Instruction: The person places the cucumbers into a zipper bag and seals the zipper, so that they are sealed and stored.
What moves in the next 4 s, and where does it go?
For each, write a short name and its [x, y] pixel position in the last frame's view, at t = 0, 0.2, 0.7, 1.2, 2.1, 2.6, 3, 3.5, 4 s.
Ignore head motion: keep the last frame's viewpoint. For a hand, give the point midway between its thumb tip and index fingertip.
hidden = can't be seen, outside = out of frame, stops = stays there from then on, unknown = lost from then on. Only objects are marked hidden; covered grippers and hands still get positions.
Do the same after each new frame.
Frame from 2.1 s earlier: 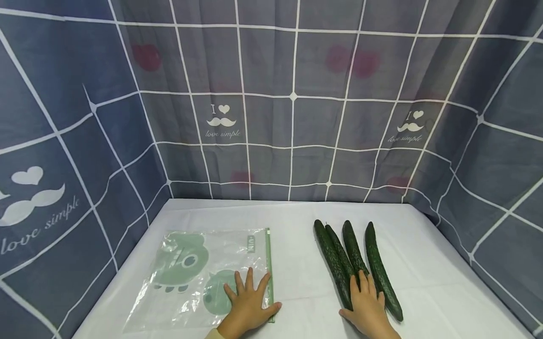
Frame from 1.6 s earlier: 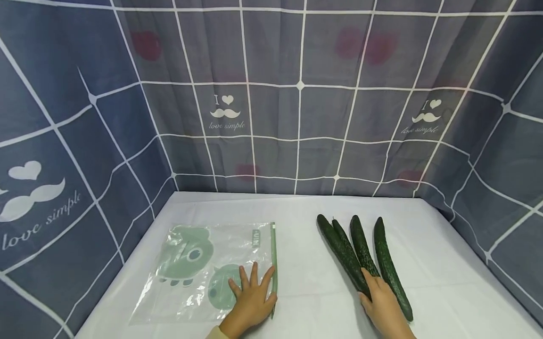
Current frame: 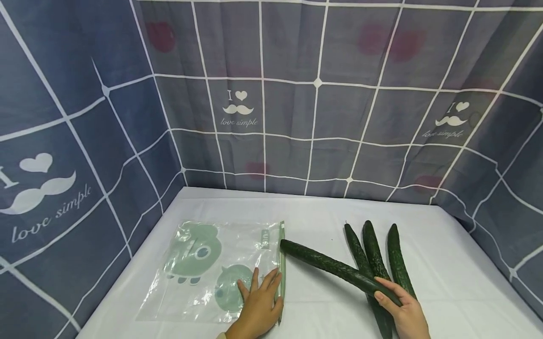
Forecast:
dark green cucumber: [340, 269] [331, 269] [309, 259] [275, 248] [271, 248] [269, 242] [260, 245] [255, 243] [258, 251]
left hand: [280, 290] [280, 289] [283, 293] [286, 298] [283, 301] [280, 296] [279, 294] [282, 297] [282, 302]
right hand: [376, 286] [368, 286] [341, 273] [308, 255] [307, 258] [306, 256] [305, 257] [299, 254] [297, 260]

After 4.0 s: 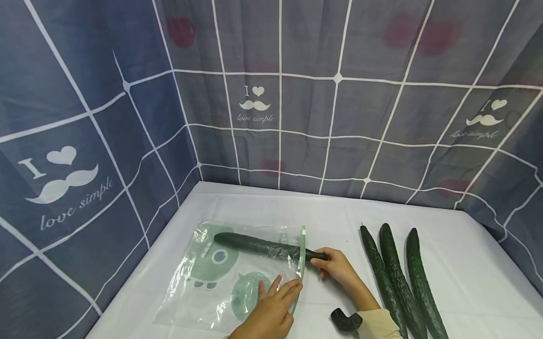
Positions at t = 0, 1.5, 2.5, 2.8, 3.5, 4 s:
dark green cucumber: [271, 249] [264, 243] [259, 254] [256, 254] [250, 249] [250, 250]
right hand: [310, 261] [313, 253] [302, 261] [297, 261] [296, 259] [300, 257]

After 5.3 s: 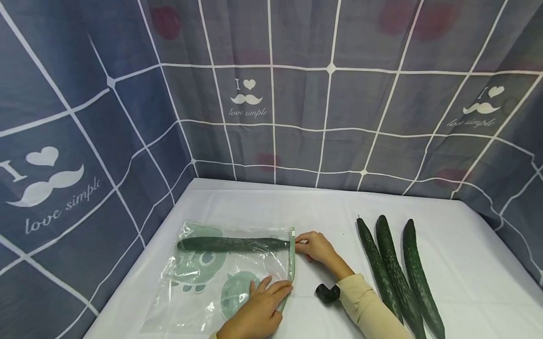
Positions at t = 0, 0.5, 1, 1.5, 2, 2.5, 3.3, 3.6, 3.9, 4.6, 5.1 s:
dark green cucumber: [378, 268] [378, 268] [378, 268] [378, 268] [378, 274] [385, 276] [399, 281] [397, 279] [388, 285] [355, 291] [313, 267]
right hand: [291, 248] [306, 253] [365, 285] [392, 318] [393, 322] [402, 316] [431, 327] [433, 331] [428, 333] [400, 323] [357, 286]

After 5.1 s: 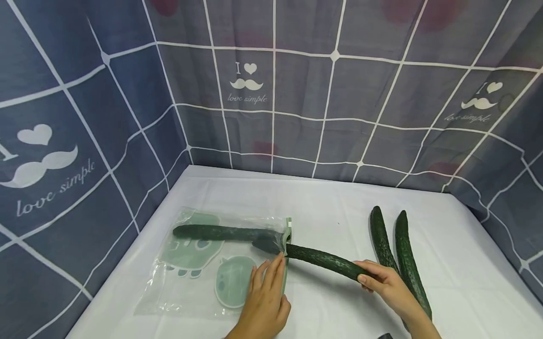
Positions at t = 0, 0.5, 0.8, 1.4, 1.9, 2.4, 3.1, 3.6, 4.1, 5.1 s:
dark green cucumber: [312, 256] [271, 243] [257, 245] [253, 243] [253, 243] [252, 250] [244, 242] [240, 242] [235, 243] [234, 243]
right hand: [354, 275] [306, 255] [293, 252] [286, 247] [290, 249] [295, 254] [286, 250] [284, 248] stops

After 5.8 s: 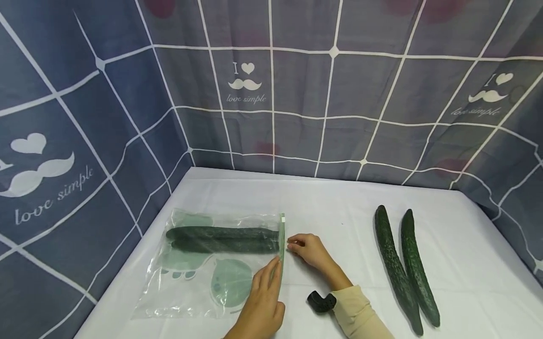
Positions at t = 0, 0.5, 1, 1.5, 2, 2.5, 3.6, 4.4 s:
dark green cucumber: [394, 267] [394, 267] [394, 267] [394, 267] [393, 267] [400, 267] [409, 277] [349, 278]
right hand: [287, 246] [326, 252] [376, 269] [410, 289] [402, 299] [419, 299] [443, 309] [395, 302]

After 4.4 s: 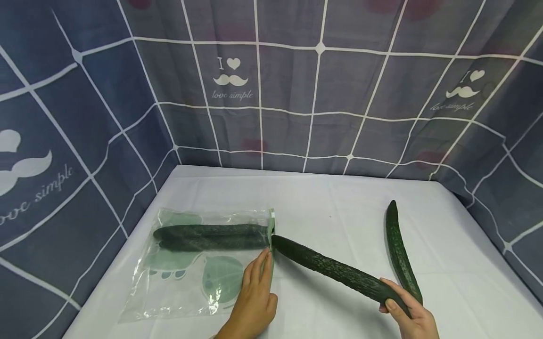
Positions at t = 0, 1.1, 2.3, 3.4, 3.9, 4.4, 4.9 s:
dark green cucumber: [342, 272] [325, 261] [238, 249] [236, 258] [232, 264] [231, 262] [229, 267]
left hand: [267, 276] [266, 274] [269, 277] [269, 278] [268, 280] [259, 299] [262, 296]
right hand: [385, 291] [369, 275] [283, 249] [276, 263] [274, 265] [275, 263] [270, 267]

